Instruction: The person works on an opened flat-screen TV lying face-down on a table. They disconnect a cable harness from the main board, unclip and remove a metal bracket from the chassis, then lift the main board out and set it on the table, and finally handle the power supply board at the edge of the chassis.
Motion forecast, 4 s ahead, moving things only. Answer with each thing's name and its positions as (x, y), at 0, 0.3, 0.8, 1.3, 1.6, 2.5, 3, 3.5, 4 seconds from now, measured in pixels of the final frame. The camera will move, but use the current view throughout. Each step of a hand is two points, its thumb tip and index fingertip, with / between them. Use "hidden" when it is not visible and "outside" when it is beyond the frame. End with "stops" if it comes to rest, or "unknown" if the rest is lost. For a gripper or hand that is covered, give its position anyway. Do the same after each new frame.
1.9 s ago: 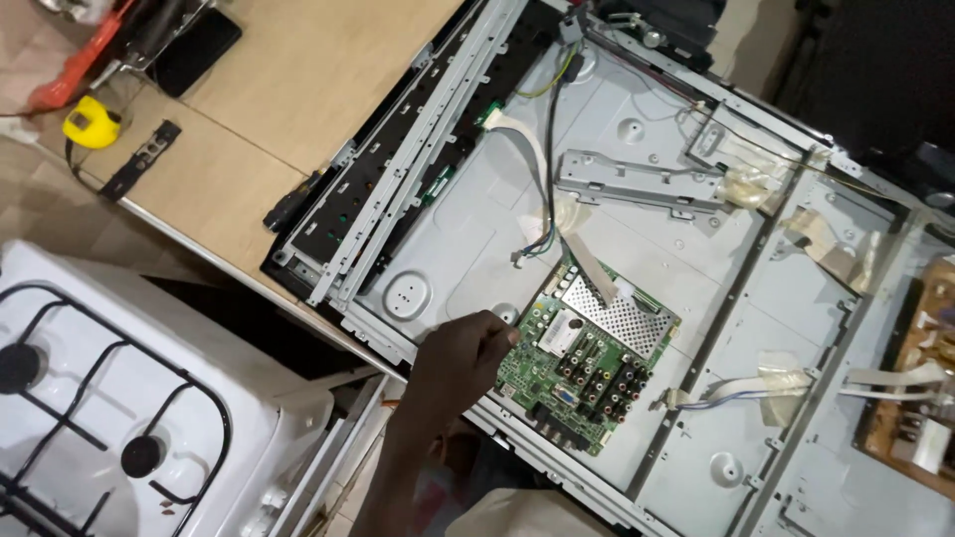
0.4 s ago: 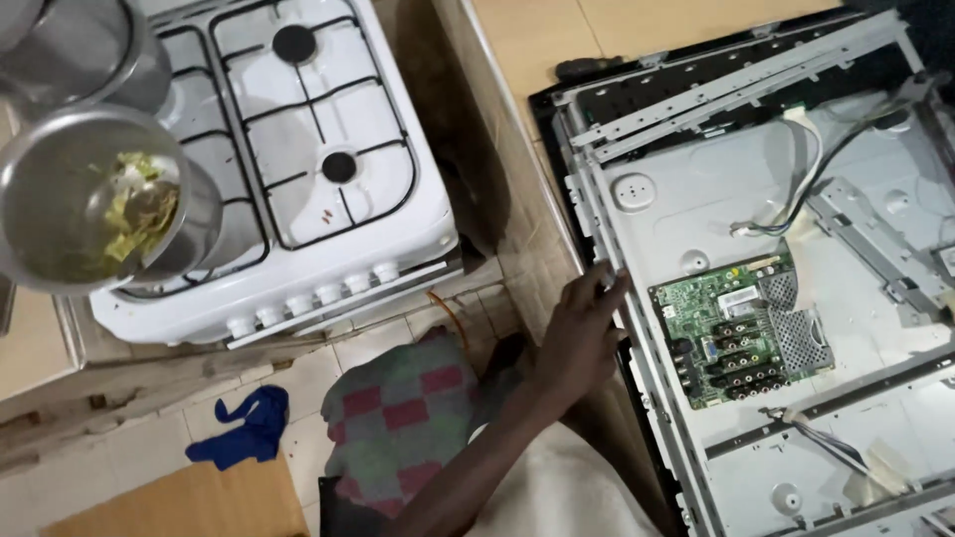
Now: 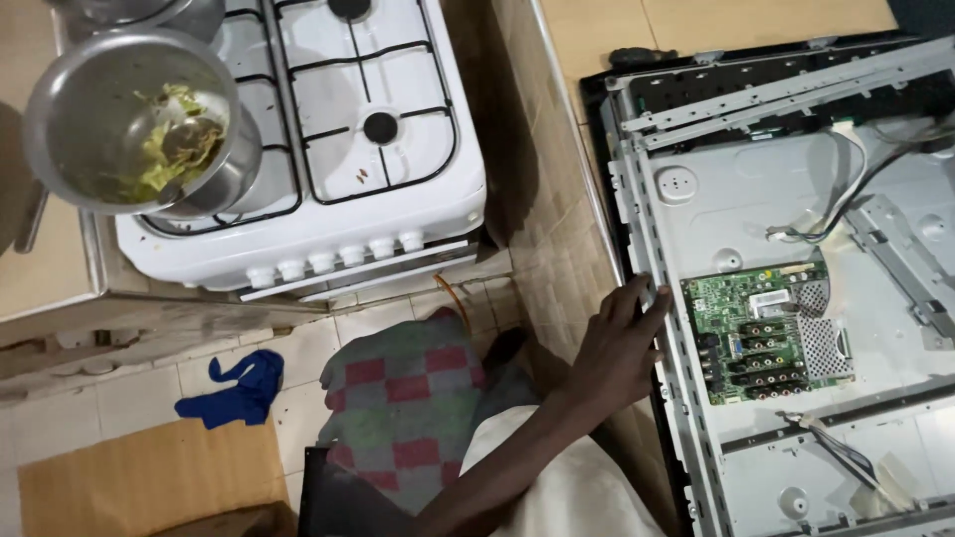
left hand: (663, 357)/(669, 288) (670, 353)/(674, 289) outside outside outside (724, 450)/(737, 479) (747, 269)/(753, 264) (774, 274)/(763, 271) (755, 289)/(751, 287)

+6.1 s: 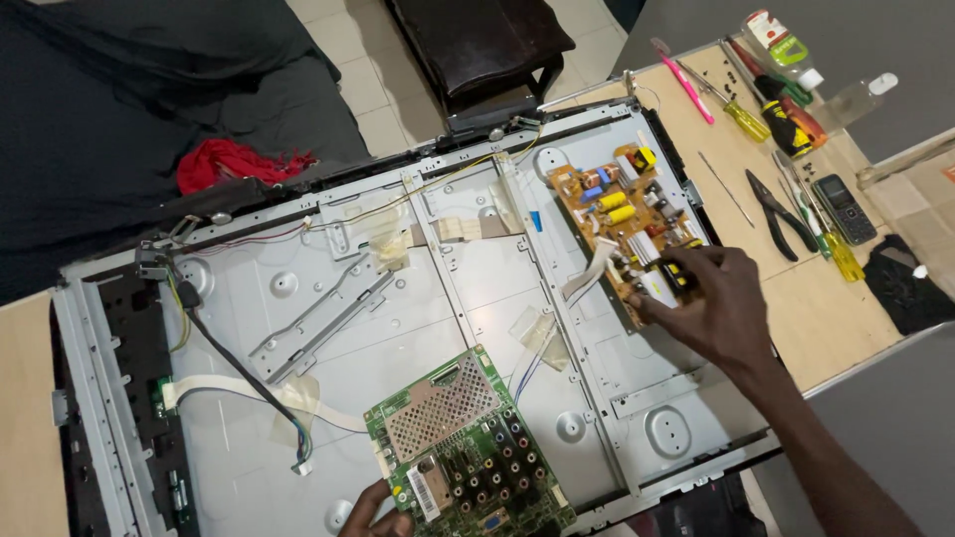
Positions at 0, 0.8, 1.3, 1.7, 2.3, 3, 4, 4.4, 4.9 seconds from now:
green main circuit board: hidden (393, 519) (377, 525) (359, 532) outside (602, 322) (632, 178) stops
brown power supply board: (630, 231) (458, 371) (373, 441) (375, 443) (408, 377) (538, 282) stops
right hand: (639, 304)/(662, 248) (506, 481)/(524, 393) (383, 521)/(406, 460) (380, 520)/(403, 465) (448, 472)/(435, 438) (678, 294)/(659, 280) (652, 209)/(653, 221) (649, 202)/(655, 239) (661, 205)/(643, 240)

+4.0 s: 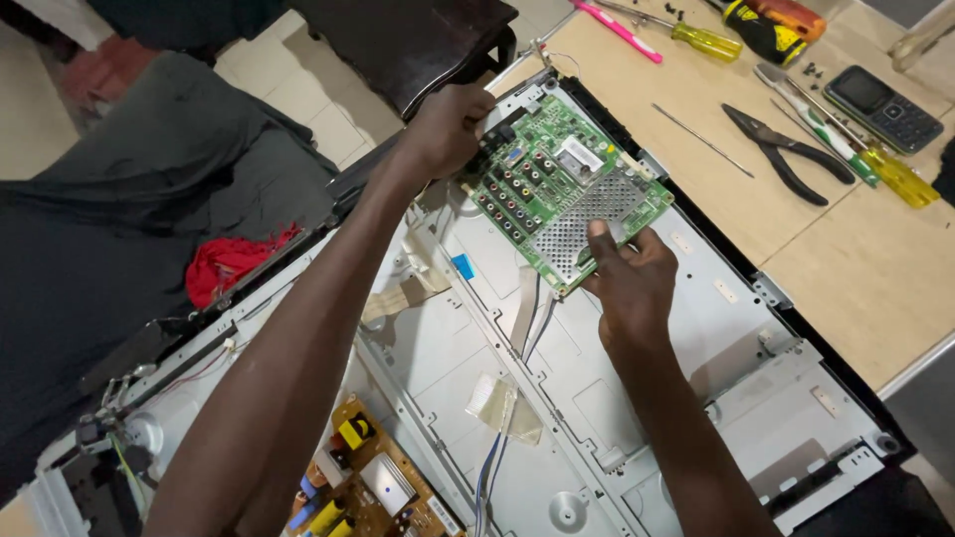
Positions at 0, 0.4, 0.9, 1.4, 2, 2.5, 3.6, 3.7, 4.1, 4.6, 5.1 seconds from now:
green main circuit board: (564, 186) (562, 190) (563, 191) (576, 182) (573, 179) (573, 186) (572, 189) (573, 187) (570, 189) (575, 194) (576, 206)
left hand: (465, 132)/(460, 110) (461, 135)/(462, 116) (469, 147)/(498, 111) (474, 170)/(482, 142) (502, 209)/(497, 165) (506, 215)/(492, 171) (518, 198)/(503, 163) (517, 197)/(502, 164) (509, 189)/(493, 168) (529, 210)/(502, 172) (529, 231)/(501, 185)
right hand: (594, 222)/(604, 233) (586, 216)/(611, 258) (595, 222)/(596, 264) (617, 218)/(611, 255) (605, 223)/(606, 288) (664, 219)/(663, 259) (684, 210)/(674, 189) (685, 209)/(676, 187) (682, 204)/(675, 179) (690, 213)/(679, 193) (690, 214)/(681, 201)

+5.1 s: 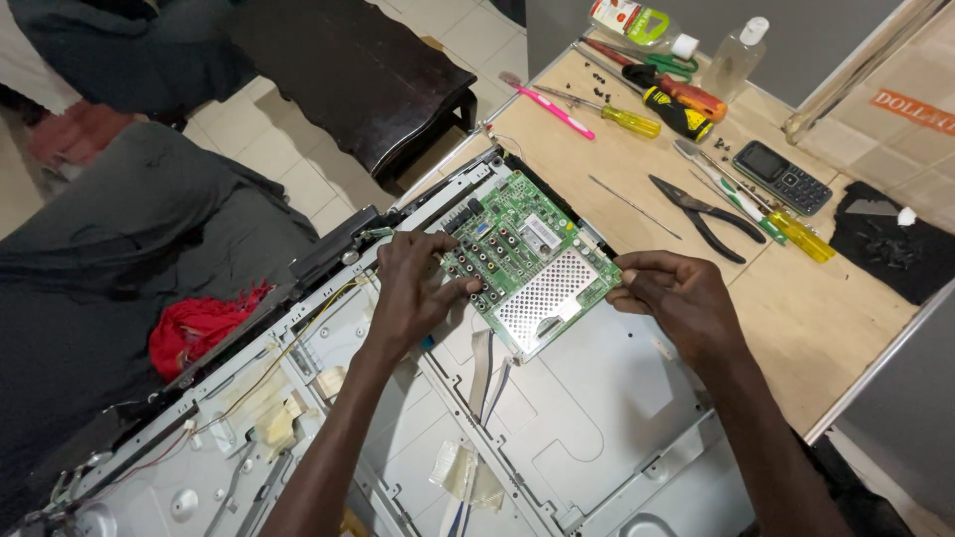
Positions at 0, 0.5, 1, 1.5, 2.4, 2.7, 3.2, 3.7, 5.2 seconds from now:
brown power supply board: (355, 525) (355, 525) (355, 525) (355, 525) (355, 525) (355, 525) (355, 525) outside outside
left hand: (482, 294)/(454, 252) (476, 288)/(448, 251) (477, 289)/(448, 250) (472, 286)/(445, 251) (451, 297)/(429, 257) (371, 465)/(357, 406) outside outside outside
right hand: (623, 274)/(616, 261) (612, 289)/(600, 274) (613, 290)/(602, 273) (614, 290)/(601, 274) (622, 297)/(616, 279) (668, 383)/(660, 364) outside outside outside

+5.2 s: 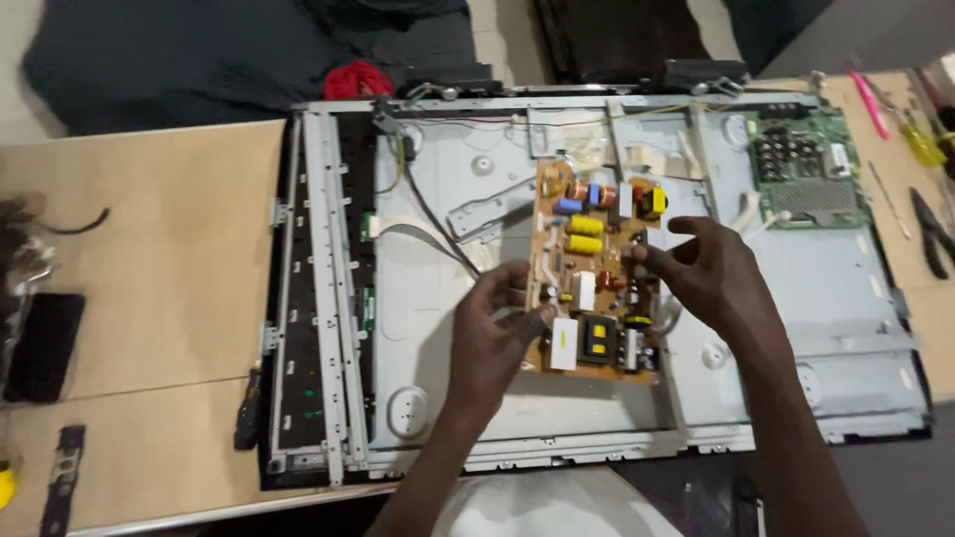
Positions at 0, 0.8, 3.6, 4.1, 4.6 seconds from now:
brown power supply board: (597, 273) (602, 320) hidden hidden hidden
black plastic port cover strip: (64, 474) (64, 474) (71, 467) (95, 454) (156, 419)
left hand: (555, 311)/(525, 269) (536, 314)/(536, 275) (89, 496)/(51, 492) (99, 486)/(92, 468) (183, 435)/(182, 390)
right hand: (636, 252)/(671, 232) (534, 288)/(566, 311) unknown

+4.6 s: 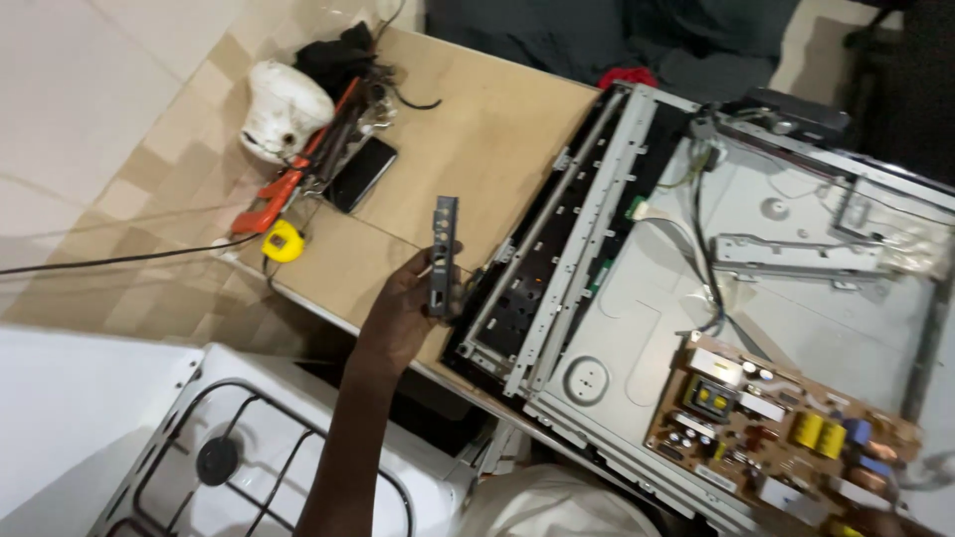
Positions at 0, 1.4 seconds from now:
black plastic port cover strip: (443, 257) (632, 344)
left hand: (449, 279)/(455, 248) (624, 364)/(632, 326)

